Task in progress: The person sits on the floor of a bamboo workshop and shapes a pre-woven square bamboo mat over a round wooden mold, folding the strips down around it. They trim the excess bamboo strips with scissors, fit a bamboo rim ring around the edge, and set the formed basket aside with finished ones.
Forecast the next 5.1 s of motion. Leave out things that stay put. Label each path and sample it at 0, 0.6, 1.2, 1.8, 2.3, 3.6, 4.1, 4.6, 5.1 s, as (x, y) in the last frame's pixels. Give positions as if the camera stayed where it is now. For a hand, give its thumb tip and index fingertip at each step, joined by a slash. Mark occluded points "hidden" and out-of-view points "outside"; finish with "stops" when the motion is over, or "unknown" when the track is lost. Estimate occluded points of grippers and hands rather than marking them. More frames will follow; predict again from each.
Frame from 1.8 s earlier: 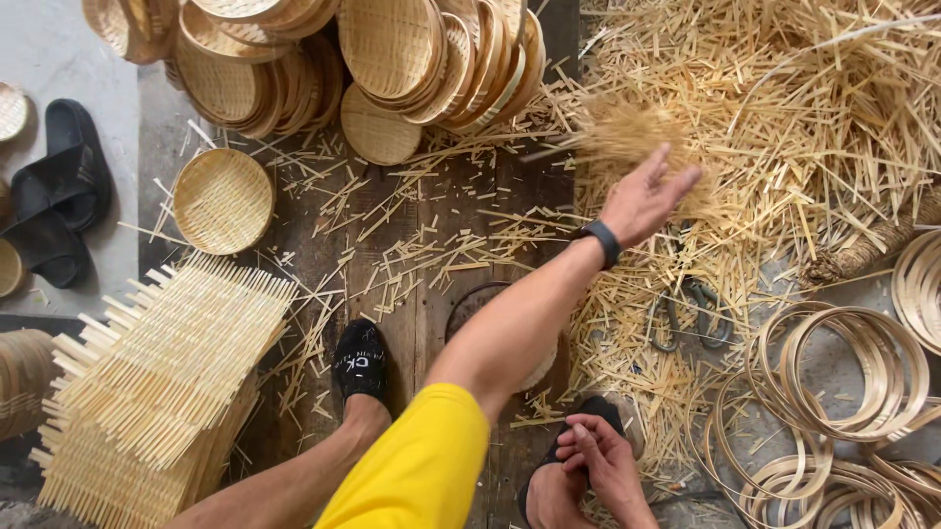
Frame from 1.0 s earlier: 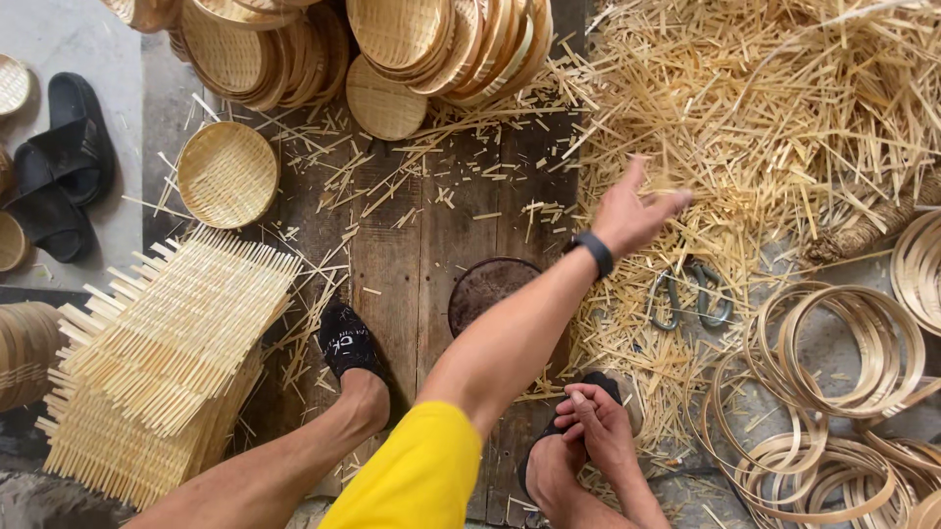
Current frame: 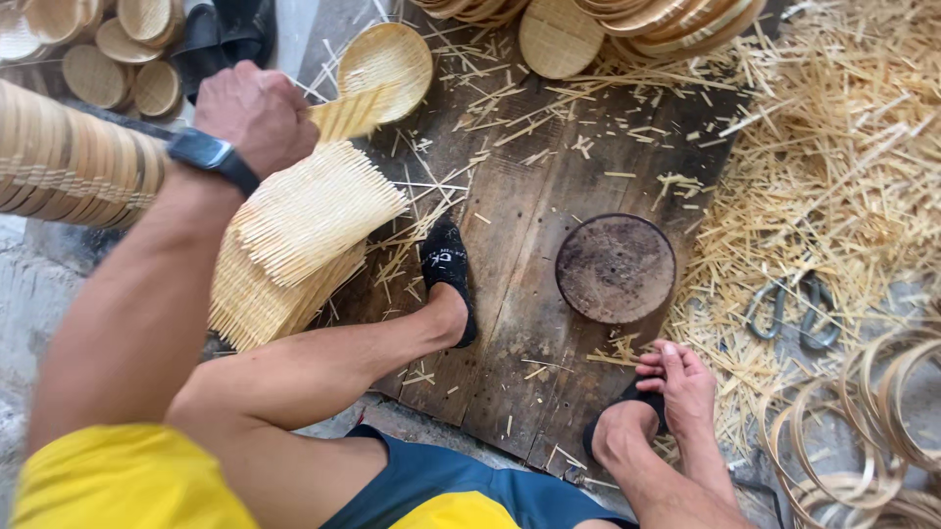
woven bamboo mat: (346, 113) (631, 282) (608, 283) (616, 278) stops
bamboo rim ring: hidden hidden hidden hidden outside outside (696, 484) (689, 308) (645, 327)
left hand: (293, 110)/(291, 112) (587, 316)/(601, 275) (555, 269)/(543, 250) (542, 236)/(494, 190) (594, 246)/(584, 206) (752, 350)/(786, 388) (684, 257)/(659, 337) (608, 186)/(616, 221) (635, 217)/(623, 251)
right hand: (668, 345)/(654, 342) (665, 309)/(677, 295) (653, 312)/(666, 305) (875, 443)/(915, 446) outside (783, 440)/(804, 435) (688, 367)/(696, 360) (865, 312)/(797, 328) (784, 293)/(749, 333)

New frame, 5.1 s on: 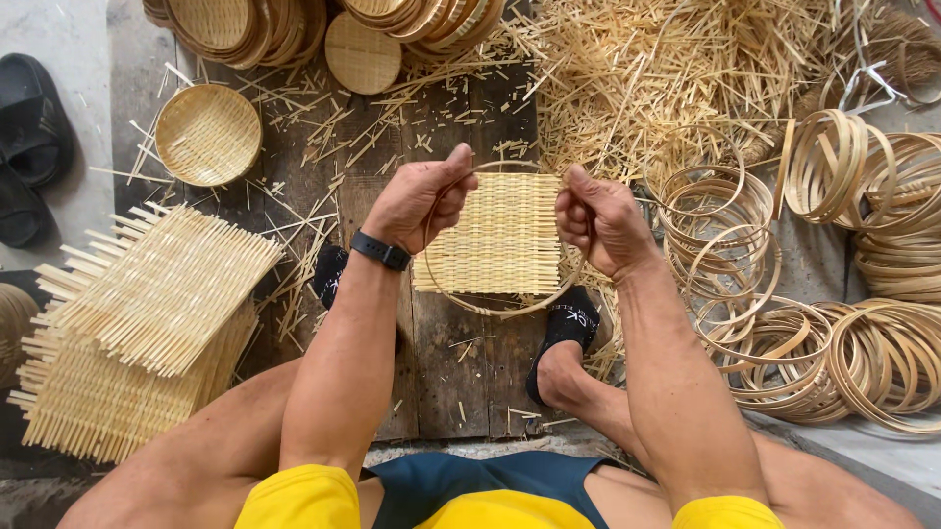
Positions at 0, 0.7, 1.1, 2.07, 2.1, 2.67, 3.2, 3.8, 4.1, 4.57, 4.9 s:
woven bamboo mat: (493, 232) (493, 232) (493, 232) (493, 232) (493, 232) (493, 232) (513, 227) (492, 254) (488, 243) (487, 218) (495, 227)
bamboo rim ring: (503, 238) (492, 219) (486, 235) (490, 237) (489, 236) (491, 236) (499, 236) (492, 248) (487, 242) (481, 233) (492, 233)
left hand: (459, 155)/(461, 186) (432, 190)/(430, 192) (435, 228)/(429, 221) (437, 231)/(432, 228) (438, 232)/(433, 228) (439, 229)/(436, 224) (494, 188)/(495, 187) (487, 189)/(484, 203) (506, 210)/(487, 185) (467, 276)/(481, 256) (497, 250)/(473, 206)
right hand: (577, 170)/(572, 210) (549, 213)/(552, 209) (538, 232)/(540, 226) (539, 229)/(543, 222) (540, 229)/(543, 221) (532, 222)/(542, 211) (470, 275)/(470, 223) (505, 190)/(511, 219) (578, 136)/(577, 146) (615, 247)/(617, 246) (658, 214)/(671, 191)

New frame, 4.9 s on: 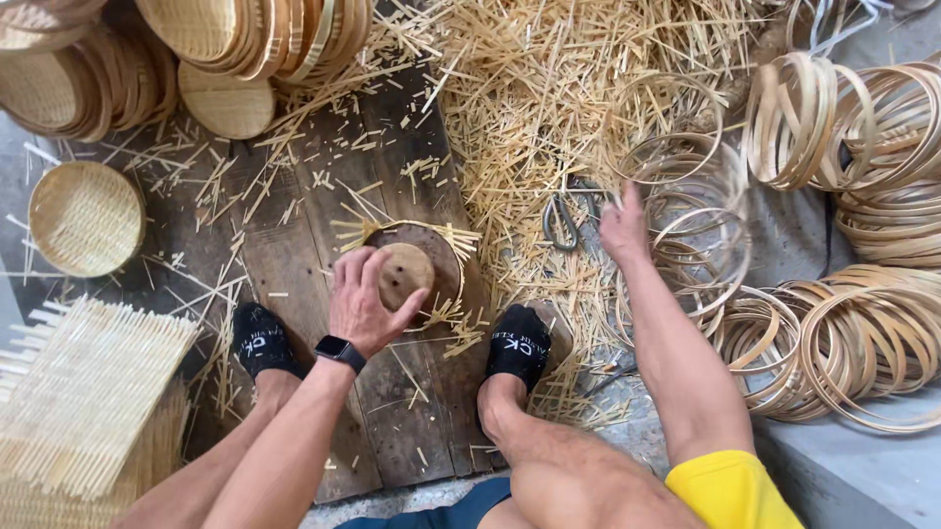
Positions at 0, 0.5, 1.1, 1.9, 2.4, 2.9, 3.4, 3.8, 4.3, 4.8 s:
round wooden mold: (409, 272) (412, 270) (427, 271) (440, 265) (428, 267) (429, 270) (429, 274) (425, 269) stops
woven bamboo mat: (416, 264) (414, 267) (425, 270) (435, 266) (424, 269) (422, 270) (423, 272) (418, 269) stops
bamboo rim ring: (412, 275) (409, 275) (420, 272) (433, 266) (422, 269) (420, 270) (421, 272) (418, 269) stops
large metal scissors: (573, 209) (577, 211) (554, 259) (515, 242) (513, 233) (511, 235) (500, 233) stops
left hand: (421, 292)/(384, 249) (440, 281)/(420, 238) (456, 291)/(411, 233) (459, 304)/(456, 241) (461, 297)/(423, 228) (442, 311)/(451, 248) (424, 319)/(456, 264) (456, 300)/(418, 233) (441, 307)/(443, 248) (450, 289)/(414, 232)
right hand: (609, 203)/(621, 174) (573, 234)/(598, 207) (555, 283)/(584, 279) (545, 237)/(556, 239) (534, 234)/(553, 236) (534, 235)/(548, 235) (524, 243)/(542, 229) (532, 230)/(548, 229) (533, 232)/(546, 223) (523, 238)/(541, 225)

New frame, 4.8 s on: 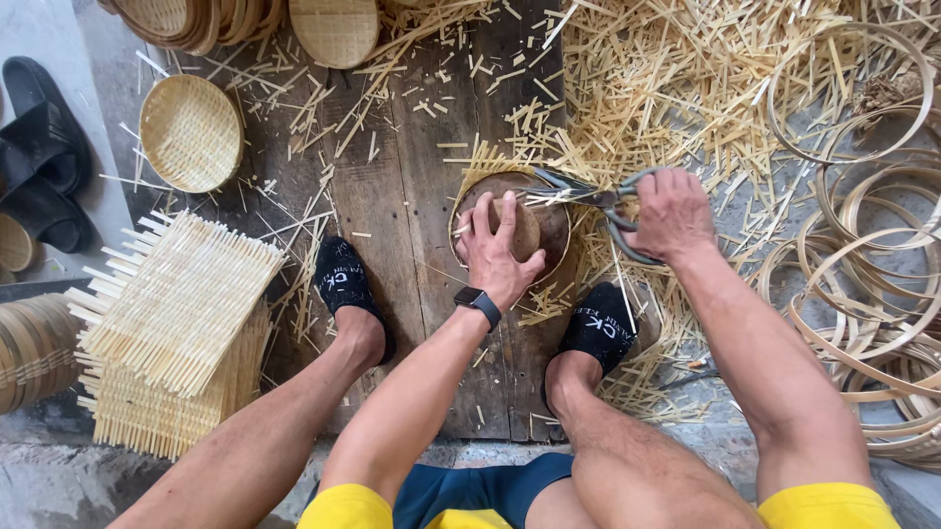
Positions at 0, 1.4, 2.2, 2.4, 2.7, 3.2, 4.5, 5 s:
round wooden mold: (513, 228) (519, 246) (519, 255) (519, 255) (519, 255) (515, 247) (541, 220) (569, 223)
woven bamboo mat: (510, 225) (518, 240) (523, 250) (525, 252) (524, 249) (519, 244) (520, 191) (495, 206)
bamboo rim ring: (510, 226) (518, 241) (523, 250) (525, 252) (524, 249) (519, 244) (521, 195) (495, 206)
large metal scissors: (603, 200) (576, 196) (687, 152) stops
left hand: (538, 258)/(510, 191) (511, 285)/(551, 232) (520, 187)/(514, 184) (531, 191)/(523, 184) (526, 185)/(517, 185) (469, 225)/(463, 219) (508, 219)/(502, 207) (447, 159)/(461, 174)
right hand: (627, 211)/(652, 199) (609, 211)/(633, 191) (566, 240)/(575, 232) (568, 235)/(575, 237) (567, 234)/(576, 231) (570, 230)/(583, 225) (535, 255)/(574, 187) (605, 225)/(580, 227)

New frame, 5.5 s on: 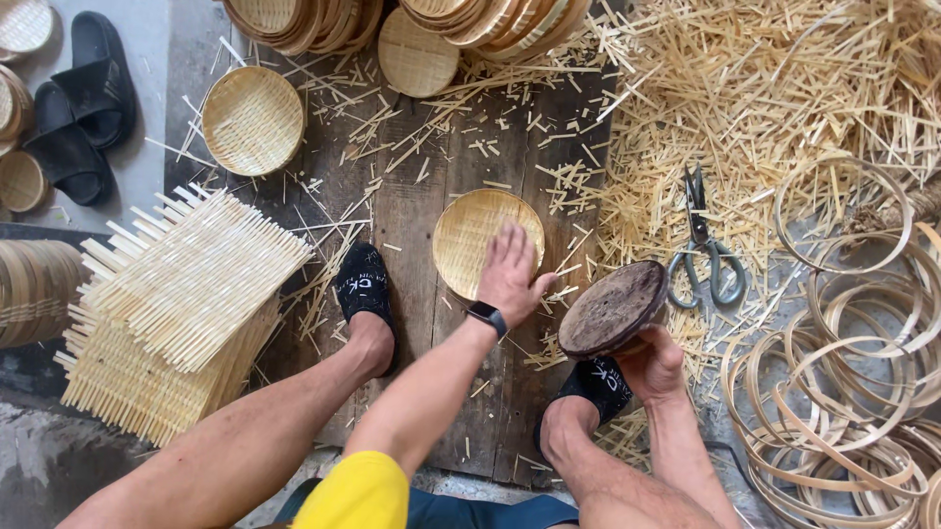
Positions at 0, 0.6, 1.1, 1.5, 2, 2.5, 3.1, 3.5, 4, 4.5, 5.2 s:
round wooden mold: (613, 309) (604, 313) (610, 312) (560, 272) (550, 262) (516, 263) (513, 265) (513, 265) hidden hidden hidden
woven bamboo mat: (487, 244) (252, 101) (245, 108) (236, 109) (245, 125) stops
woven bamboo mat with long protruding strips: (203, 276) (203, 276) (203, 276) (203, 276) (196, 251) (203, 268) (183, 222) (447, 152) (531, 269) (527, 275) (522, 279)
bamboo rim ring: (487, 244) (252, 101) (245, 108) (236, 109) (245, 125) stops
left hand: (552, 271)/(525, 226) (296, 169)/(300, 145) (294, 175)/(292, 148) (296, 175)/(267, 141) (262, 270)/(249, 255) (258, 310)/(241, 268) (150, 238)/(159, 232) (410, 251)/(425, 221) (485, 288)/(454, 248) (467, 262)/(438, 218) (531, 290)/(594, 267)
right hand: (645, 327)/(620, 319) (651, 333)/(634, 305) (665, 338)/(656, 300) (631, 291)/(606, 259) (618, 278)/(603, 275) (568, 301)/(558, 302) (587, 293)/(578, 286) (653, 279)/(598, 270) (577, 283)/(578, 274) (587, 292)/(598, 276) (555, 339)/(582, 325)

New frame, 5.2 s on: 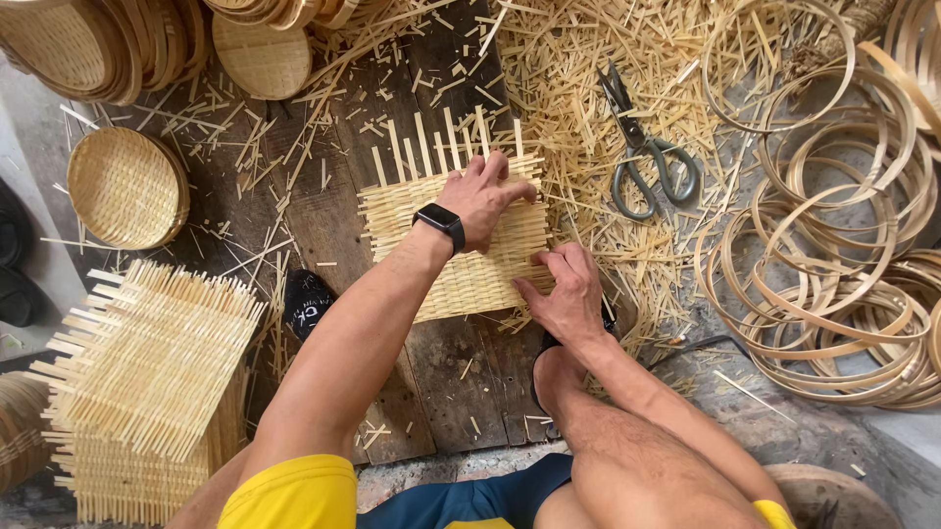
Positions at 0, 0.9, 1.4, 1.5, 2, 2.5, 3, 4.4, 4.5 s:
bamboo rim ring: (778, 65) (778, 65) (714, 110) (651, 176) (588, 339) (451, 137) (460, 228) (472, 217) (474, 218)
left hand: (478, 242)/(532, 195) (474, 248)/(503, 186) (553, 231)/(557, 178) (598, 227)/(602, 175) (474, 141)/(501, 254) (305, 155)/(347, 157) (358, 159)/(368, 204) (411, 226)/(405, 217) (412, 229)/(407, 220)
right hand: (516, 283)/(539, 259) (664, 178)/(677, 170) (695, 157)/(678, 148) (652, 213)/(645, 191) (527, 265)/(523, 248) (592, 52)/(545, 107) (531, 132)/(544, 176) (531, 198)/(533, 189) (531, 196)/(534, 189)

